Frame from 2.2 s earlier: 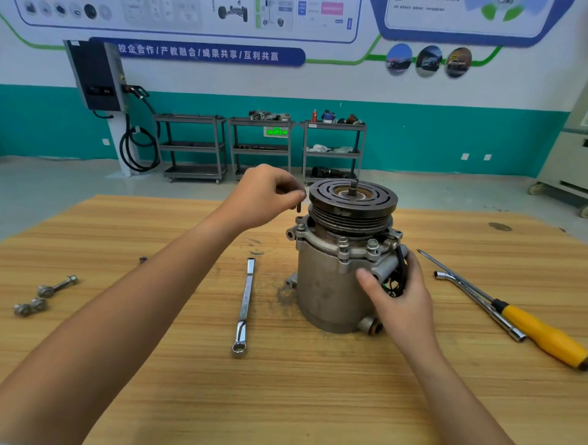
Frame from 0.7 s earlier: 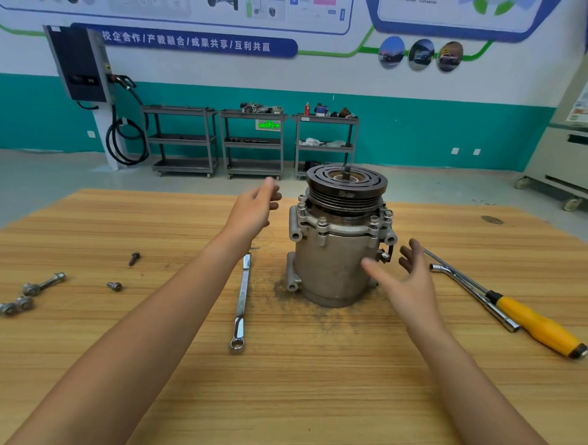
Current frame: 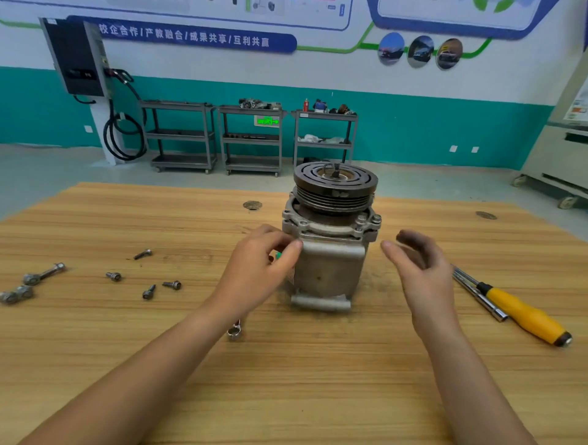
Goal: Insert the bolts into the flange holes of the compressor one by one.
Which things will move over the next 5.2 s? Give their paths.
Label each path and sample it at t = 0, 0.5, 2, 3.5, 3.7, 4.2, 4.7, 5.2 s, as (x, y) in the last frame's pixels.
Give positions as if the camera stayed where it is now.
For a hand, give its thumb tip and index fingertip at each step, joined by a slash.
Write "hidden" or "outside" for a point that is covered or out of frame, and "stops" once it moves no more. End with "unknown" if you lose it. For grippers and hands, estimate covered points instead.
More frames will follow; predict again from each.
short flange bolt: (149, 293) (149, 293) (149, 293) (301, 212) (307, 215) stops
left hand: (297, 241)/(300, 251) (291, 255)/(299, 258) (260, 243)/(274, 246) (300, 207)/(308, 195) (306, 205)/(311, 195) (302, 209)/(305, 210) (303, 209)/(306, 211) (290, 222)/(303, 196)
right hand: (381, 241)/(393, 228) (354, 216)/(347, 208) (350, 243)/(385, 221) (354, 267)/(368, 234) (352, 266)/(364, 236) (354, 267)/(366, 234) (354, 267)/(364, 235) (345, 263)/(364, 236)

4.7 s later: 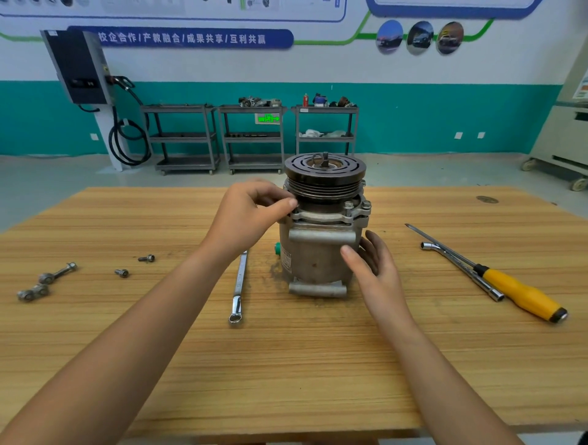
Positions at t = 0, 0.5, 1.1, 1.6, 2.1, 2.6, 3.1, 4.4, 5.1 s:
left hand: (294, 200)/(298, 201) (282, 213)/(293, 186) (284, 215)/(281, 201) (288, 215)/(269, 211) (286, 215)/(267, 212) (284, 216)/(263, 213) (285, 218)/(264, 215) (283, 197)/(277, 221) (281, 197)/(277, 219)
right hand: (345, 252)/(358, 222) (337, 249)/(356, 223) (302, 259)/(344, 213) (297, 258)/(344, 212) (295, 255)/(344, 210) (295, 254)/(342, 212) (297, 255)/(341, 215) (323, 225)/(362, 238) (326, 218)/(359, 239)

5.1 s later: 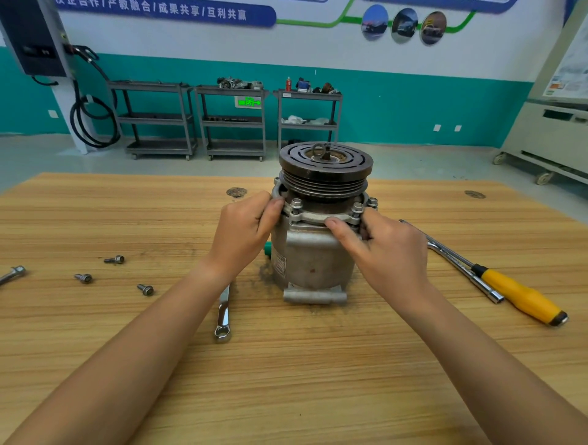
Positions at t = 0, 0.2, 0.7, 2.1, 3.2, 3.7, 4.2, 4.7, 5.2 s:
metal compressor with pulley: (319, 226) (320, 227) (320, 227) (320, 227) (314, 236) (317, 241) stops
short flange bolt: (145, 289) (146, 288) (147, 286) (276, 191) (357, 224) stops
short flange bolt: (84, 278) (84, 278) (84, 278) (84, 278) (84, 278) (86, 276) (88, 274) (284, 209) (289, 224)
left hand: (275, 193)/(270, 218) (264, 179)/(258, 215) (161, 288)/(166, 280) (269, 185)/(278, 174) (236, 185)/(265, 198) (118, 250)/(134, 239) (100, 279)/(96, 272) (276, 205)/(284, 189) (295, 221)/(297, 216)
right hand: (329, 219)/(366, 242) (340, 225)/(369, 248) (378, 240)/(381, 259) (378, 237)/(373, 248) (367, 221)/(369, 211) (382, 219)/(373, 223) (376, 264)/(379, 257) (376, 265)/(381, 261) (368, 269)/(379, 255)

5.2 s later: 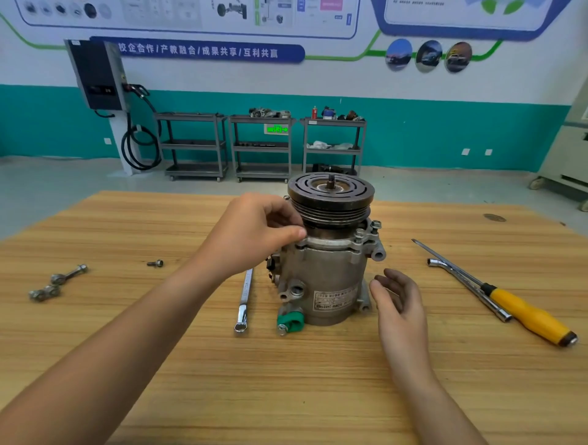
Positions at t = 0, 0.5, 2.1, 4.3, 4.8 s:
short flange bolt: (155, 263) hidden (281, 216) (286, 226) (286, 226)
left hand: (305, 231)/(306, 227) (200, 229)/(206, 208) (273, 203)/(281, 209) unknown
right hand: (372, 279)/(383, 266) (375, 279)/(384, 267) (372, 284)/(378, 275) (358, 231)/(370, 207) (339, 230)/(356, 231)

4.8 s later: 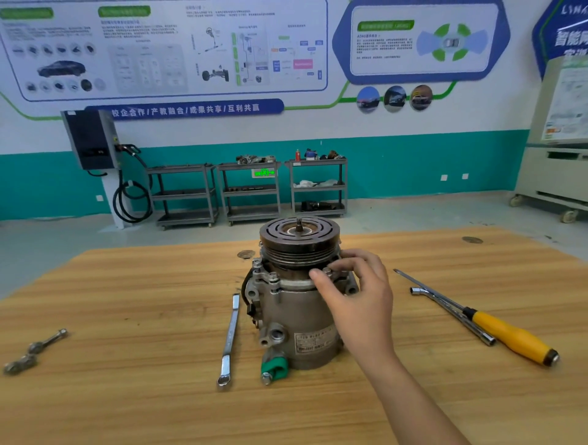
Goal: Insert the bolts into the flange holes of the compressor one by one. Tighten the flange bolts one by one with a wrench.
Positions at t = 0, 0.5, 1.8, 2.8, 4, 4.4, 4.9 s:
silver box-end wrench: (230, 339) (230, 339) (312, 350) (360, 233) (371, 289) (390, 276) (436, 276)
right hand: (310, 271)/(325, 271) (290, 342)/(360, 281) (318, 287)/(300, 289) (377, 216)/(376, 205) (364, 241)/(343, 229) (372, 251)/(360, 232) (390, 264)/(376, 257)

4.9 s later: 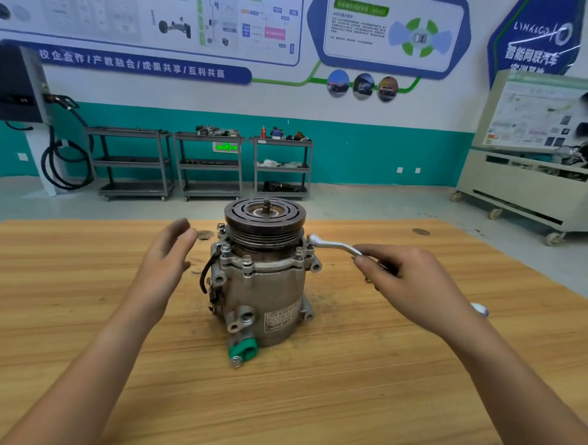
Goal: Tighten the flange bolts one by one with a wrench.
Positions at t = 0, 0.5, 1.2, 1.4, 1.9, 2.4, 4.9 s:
silver box-end wrench: (395, 270) (391, 279) (380, 261) (378, 227) (364, 217) (361, 220) hidden
left hand: (189, 228)/(191, 216) (296, 248)/(309, 248) (264, 255)/(280, 259) (171, 214)/(183, 205) (212, 232)/(234, 235) (204, 245)/(221, 237) (242, 309)/(236, 243)
right hand: (353, 256)/(339, 248) (332, 279)/(317, 255) (445, 224)/(394, 240) (431, 206)/(392, 217) (418, 194)/(376, 213) (383, 181)/(369, 208) unknown

